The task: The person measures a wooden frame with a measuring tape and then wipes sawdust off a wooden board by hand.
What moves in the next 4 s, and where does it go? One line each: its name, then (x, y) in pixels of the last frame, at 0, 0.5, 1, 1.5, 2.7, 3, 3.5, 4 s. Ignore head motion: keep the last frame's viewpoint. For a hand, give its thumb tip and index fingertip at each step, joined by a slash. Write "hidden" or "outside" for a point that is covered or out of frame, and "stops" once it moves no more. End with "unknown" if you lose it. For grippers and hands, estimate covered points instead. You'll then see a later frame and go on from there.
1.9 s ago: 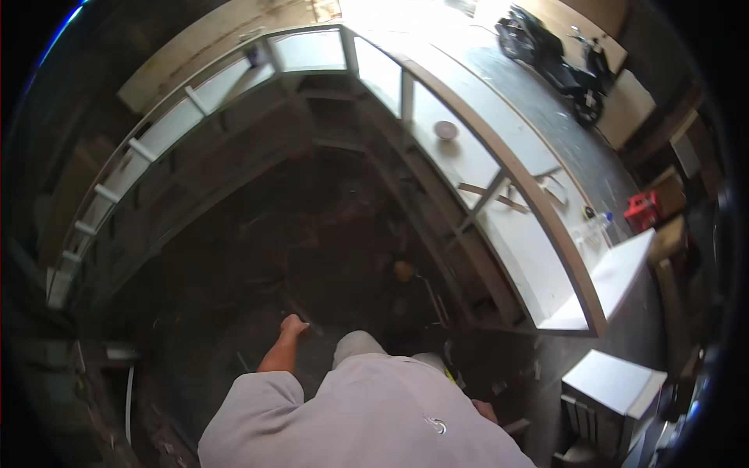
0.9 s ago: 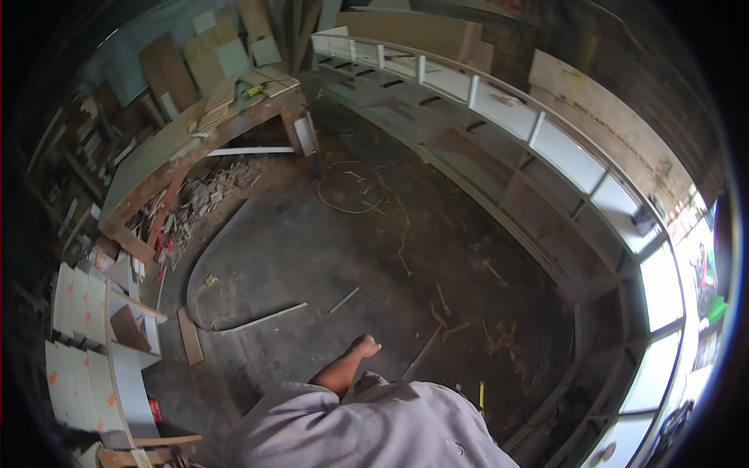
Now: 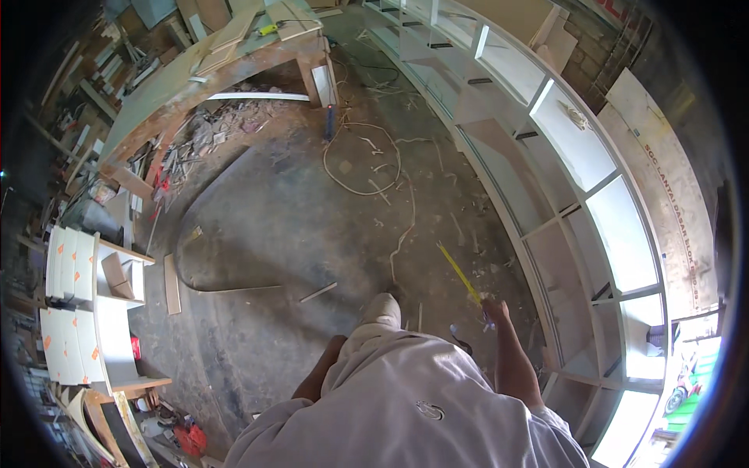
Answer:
yellow and blue tape measure: (487, 311) (488, 224) (480, 156) (471, 107) (405, 29) (381, 12) outside outside
left hand: (351, 347)/(347, 347) (346, 234)/(343, 237) (423, 47)/(429, 51) outside outside outside outside outside
right hand: (486, 303)/(490, 311) (483, 264)/(486, 273) (485, 179)/(489, 190) (463, 102)/(464, 105) (401, 26)/(402, 29) (378, 10)/(378, 12) outside outside

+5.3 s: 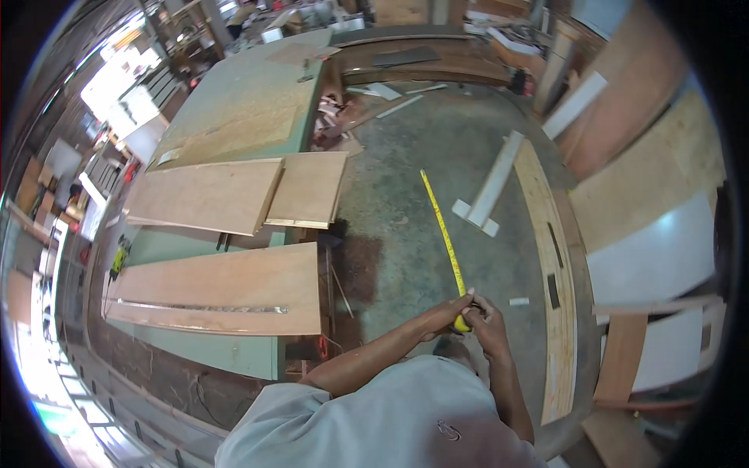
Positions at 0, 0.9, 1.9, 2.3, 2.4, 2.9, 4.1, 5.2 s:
yellow and blue tape measure: (463, 322) (349, 134) (289, 125) (281, 115) (278, 116) (286, 129) (277, 137) (285, 122)
left hand: (470, 293)/(476, 311) (334, 128)/(340, 132) (278, 133)/(281, 140) (269, 121)/(274, 129) (267, 122)/(272, 130) (274, 135)/(279, 141) (264, 143)/(271, 151) (274, 128)/(278, 137)
right hand: (467, 308)/(469, 296) (374, 129)/(365, 121) (278, 144)/(264, 149) (249, 134)/(239, 140) (254, 137)/(244, 147) (212, 133)/(206, 133) (215, 127)/(210, 123) (259, 98)/(253, 94)

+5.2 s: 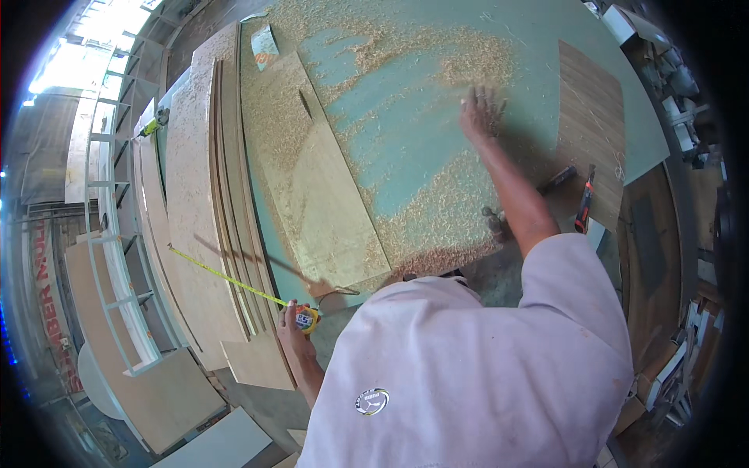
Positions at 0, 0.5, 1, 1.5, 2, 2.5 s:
yellow and blue tape measure: (304, 318) (302, 307) (283, 283) (293, 285) (298, 290) (298, 290)
left hand: (290, 304)/(297, 301) (288, 290)/(295, 288) (293, 277)/(280, 277) (296, 273)/(276, 277) (273, 257)/(263, 259) (259, 234)/(244, 230)
right hand: (452, 107)/(457, 87) (414, 207)/(412, 185) (489, 256)/(493, 258) (503, 341)/(516, 330) (494, 316)/(494, 316) (319, 207)/(321, 206)

